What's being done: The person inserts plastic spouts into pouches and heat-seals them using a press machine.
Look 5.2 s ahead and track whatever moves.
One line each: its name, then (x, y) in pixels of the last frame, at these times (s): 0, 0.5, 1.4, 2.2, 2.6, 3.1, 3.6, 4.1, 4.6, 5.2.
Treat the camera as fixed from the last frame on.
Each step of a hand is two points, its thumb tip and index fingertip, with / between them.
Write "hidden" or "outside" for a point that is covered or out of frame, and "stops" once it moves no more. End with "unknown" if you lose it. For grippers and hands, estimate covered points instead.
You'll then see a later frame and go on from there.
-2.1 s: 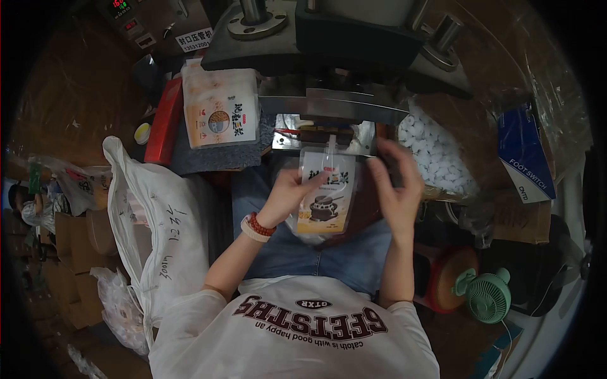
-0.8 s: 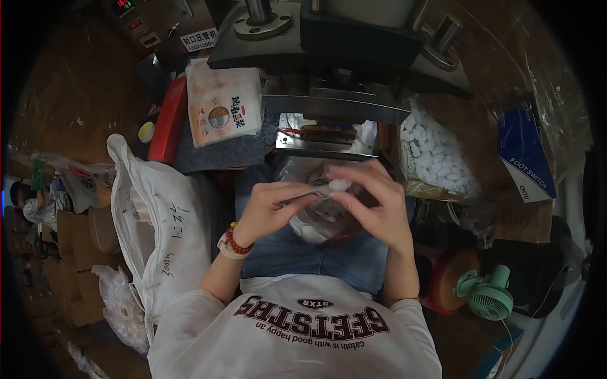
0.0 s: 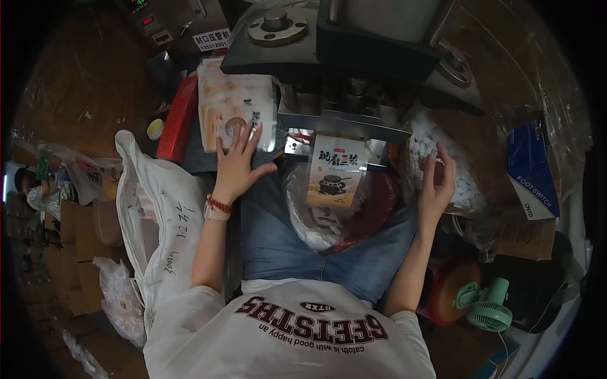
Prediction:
printed plastic pouch: (240, 126) (294, 193) (337, 171) hidden hidden hidden hidden hidden hidden hidden
printed plastic pouch: hidden (242, 131) (248, 135) (320, 204) (300, 195) (332, 211) (332, 181) (334, 178) hidden hidden
printed plastic pouch: hidden hidden hidden (235, 119) (235, 119) (235, 119) (235, 119) (249, 164) (314, 202) (335, 171)
white plastic spout: (437, 156) (325, 207) hidden hidden hidden hidden hidden hidden hidden hidden
white plastic spout: hidden hidden hidden (341, 188) (382, 189) (349, 182) hidden hidden hidden hidden
white plastic spout: hidden hidden hidden hidden hidden hidden hidden (368, 173) (346, 181) hidden
left hand: (267, 158)/(253, 127) (293, 205)/(306, 193) (259, 166)/(253, 135) (308, 212)/(315, 195) (297, 207)/(305, 189) (326, 207)/(330, 202) (328, 154)/(332, 157) (252, 182)/(262, 166) (314, 203)/(318, 195) (304, 144)/(293, 128)
right hand: (431, 159)/(434, 149) (330, 216)/(330, 201) (428, 165)/(435, 162) (345, 188)/(345, 179) (374, 195)/(383, 178) (353, 194)/(363, 167) (414, 177)/(413, 175) (372, 196)/(377, 176) (340, 202)/(342, 170) (420, 159)/(423, 149)

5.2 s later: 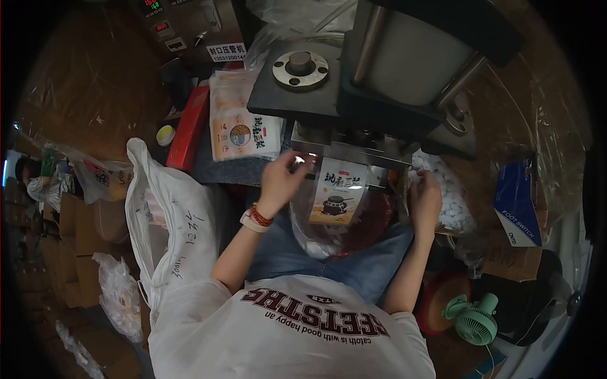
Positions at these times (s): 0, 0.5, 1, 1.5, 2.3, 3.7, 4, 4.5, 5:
printed plastic pouch: (245, 135) (274, 184) (334, 217) (336, 197) hidden hidden hidden hidden hidden
printed plastic pouch: hidden (245, 135) (245, 135) (245, 135) (311, 225) (337, 201) (337, 201) hidden hidden
printed plastic pouch: hidden hidden hidden hidden (248, 144) (259, 153) (273, 185) (326, 215) (338, 200)
white plastic spout: hidden (390, 202) (350, 179) hidden hidden hidden hidden hidden hidden
white plastic spout: hidden hidden hidden hidden hidden hidden (397, 190) (345, 203) hidden
left hand: (311, 164)/(301, 147) (271, 199)/(284, 184) (336, 210)/(334, 211) (334, 180)/(330, 185) (296, 224)/(314, 213) (275, 189)/(272, 155) (271, 197)/(284, 183) (330, 221)/(334, 211) (335, 174)/(337, 179)
right hand: (418, 183)/(420, 174) (382, 211)/(392, 196) (371, 201)/(385, 181) (419, 185)/(424, 180) (334, 232)/(332, 217) (418, 189)/(423, 179) (400, 197)/(409, 182) (348, 209)/(359, 187) (411, 186)/(413, 182)

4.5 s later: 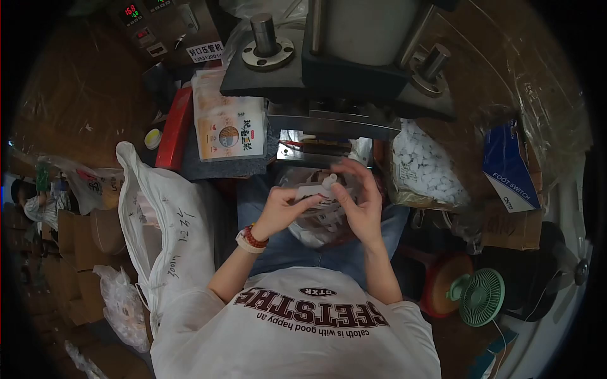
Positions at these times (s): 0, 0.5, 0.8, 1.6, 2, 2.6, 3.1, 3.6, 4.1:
printed plastic pouch: (311, 194) (324, 182) (326, 174) hidden hidden hidden hidden hidden hidden
printed plastic pouch: (231, 135) (231, 135) (241, 149) (324, 189) (325, 179) (325, 179) hidden hidden hidden
printed plastic pouch: hidden hidden hidden (230, 131) (230, 131) (275, 185) (324, 189) (324, 172) (324, 172)
printed plastic pouch: hidden hidden hidden hidden hidden (230, 133) (230, 133) (231, 132) (274, 183)
white plastic spout: hidden hidden (405, 163) (329, 144) hidden hidden hidden hidden hidden
white plastic spout: hidden hidden hidden hidden hidden (308, 195) (329, 144) stops
left hand: (317, 203)/(321, 193) (319, 157)/(322, 163) (256, 178)/(250, 149) (324, 171)/(328, 177) (300, 150)/(298, 150) (269, 199)/(283, 183) (321, 171)/(326, 173) (265, 160)/(241, 131) (269, 199)/(285, 182)
right hand: (333, 187)/(342, 165) (398, 164)/(400, 160) (407, 163)/(411, 155) (401, 165)/(409, 153) (402, 162)/(408, 154) (304, 205)/(310, 188) (398, 164)/(410, 157) (409, 164)/(412, 156) (318, 202)/(312, 186)

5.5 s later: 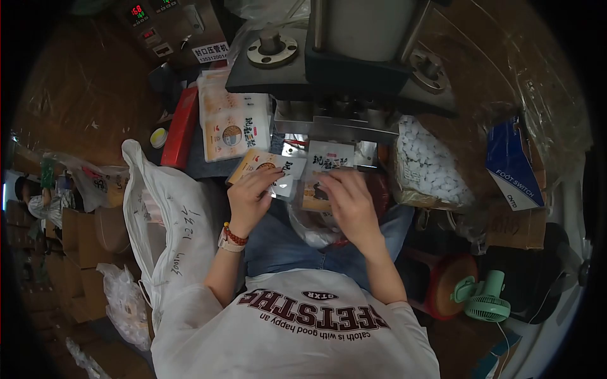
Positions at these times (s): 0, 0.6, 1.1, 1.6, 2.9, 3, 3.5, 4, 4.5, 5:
printed plastic pouch: (268, 172) (322, 188) (324, 192) (330, 179) hidden hidden hidden hidden hidden hidden
printed plastic pouch: (237, 134) (237, 134) (237, 134) (237, 134) (322, 195) (327, 190) (330, 165) (330, 165) hidden hidden
printed plastic pouch: hidden hidden hidden hidden (237, 137) (237, 137) (238, 135) (281, 179) (327, 181) (328, 170)
white plastic spout: hidden hidden hidden hidden (335, 156) (336, 144) (334, 144) (332, 144) hidden hidden
left hand: (267, 190)/(279, 173) (310, 191)/(321, 181) (311, 199)/(325, 186) (327, 156)/(332, 161) (321, 189)/(323, 190) (326, 176)/(330, 178) (274, 152)/(254, 121) (274, 195)/(290, 178) (328, 160)/(333, 161) (257, 161)/(252, 138)
right hand: (328, 190)/(325, 177) (350, 194)/(354, 170) (345, 201)/(349, 174) (412, 159)/(421, 153) (359, 172)/(366, 153) (403, 159)/(407, 152) (413, 158)/(419, 148) (314, 202)/(310, 185) (408, 159)/(415, 147) (407, 161)/(416, 152)

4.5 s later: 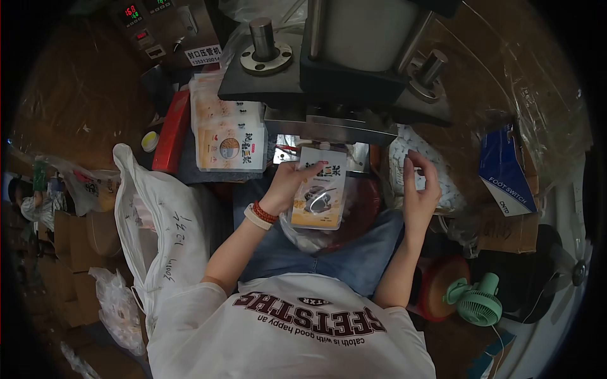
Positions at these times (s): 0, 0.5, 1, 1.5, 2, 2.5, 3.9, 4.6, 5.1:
printed plastic pouch: (231, 148) (232, 148) (274, 190) (318, 188) (321, 187) (321, 187) hidden hidden hidden
printed plastic pouch: hidden hidden (229, 142) (229, 142) (223, 145) (233, 165) (319, 179) hidden hidden
printed plastic pouch: hidden hidden hidden hidden hidden (229, 144) (229, 144) (292, 209) (322, 190)
white plastic spout: (324, 146) (324, 153) (324, 160) hidden hidden hidden hidden hidden hidden
white plastic spout: hidden (407, 161) (369, 154) (323, 146) (322, 156) (321, 165) hidden hidden hidden
white plastic spout: hidden hidden hidden hidden hidden hidden hidden (320, 199) (325, 148)
left hand: (321, 166)/(325, 167) (249, 167)/(244, 144) (269, 207)/(287, 189) (319, 164)/(325, 170) (261, 170)/(243, 143) (246, 183)/(249, 169) (285, 159)/(270, 146) (281, 213)/(300, 196) (321, 168)/(326, 175)
right hand: (400, 165)/(407, 154) (399, 166)/(408, 158) (313, 211)/(307, 190) (404, 163)/(409, 153) (397, 168)/(399, 158) (407, 164)/(412, 155) (400, 163)/(403, 154) (314, 211)/(317, 196) (396, 170)/(403, 159)

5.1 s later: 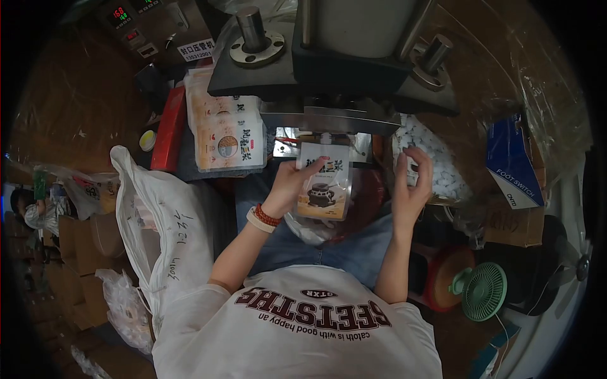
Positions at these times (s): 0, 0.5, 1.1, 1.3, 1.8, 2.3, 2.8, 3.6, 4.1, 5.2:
printed plastic pouch: (230, 146) (229, 146) (272, 192) (304, 204) (321, 180) (319, 177) hidden hidden hidden hidden
printed plastic pouch: hidden hidden (228, 145) (228, 145) (228, 145) (231, 170) (268, 195) (323, 176) (323, 173) hidden
printed plastic pouch: hidden hidden hidden hidden hidden (231, 148) (231, 148) (231, 148) (237, 156) (323, 178)
white plastic spout: (325, 139) (324, 148) (323, 163) hidden hidden hidden hidden hidden hidden hidden
white plastic spout: hidden (414, 163) (357, 178) (330, 186) hidden hidden hidden hidden hidden hidden
white plastic spout: hidden hidden hidden hidden hidden (400, 161) (335, 213) (327, 135) hidden hidden
left hand: (322, 160)/(327, 167) (268, 166)/(246, 138) (267, 206)/(288, 186) (302, 210)/(308, 200) (319, 155)/(324, 159) (238, 186)/(244, 168) (265, 210)/(279, 193) (321, 153)/(326, 160) (242, 182)/(241, 160) (316, 155)/(322, 160)
right hand: (400, 160)/(407, 150) (407, 164)/(413, 156) (318, 209)/(312, 194) (325, 199)/(329, 173) (400, 163)/(405, 152) (397, 166)/(412, 151) (332, 223)/(333, 201) (402, 154)/(406, 148) (374, 186)/(369, 171) (398, 163)/(403, 152)

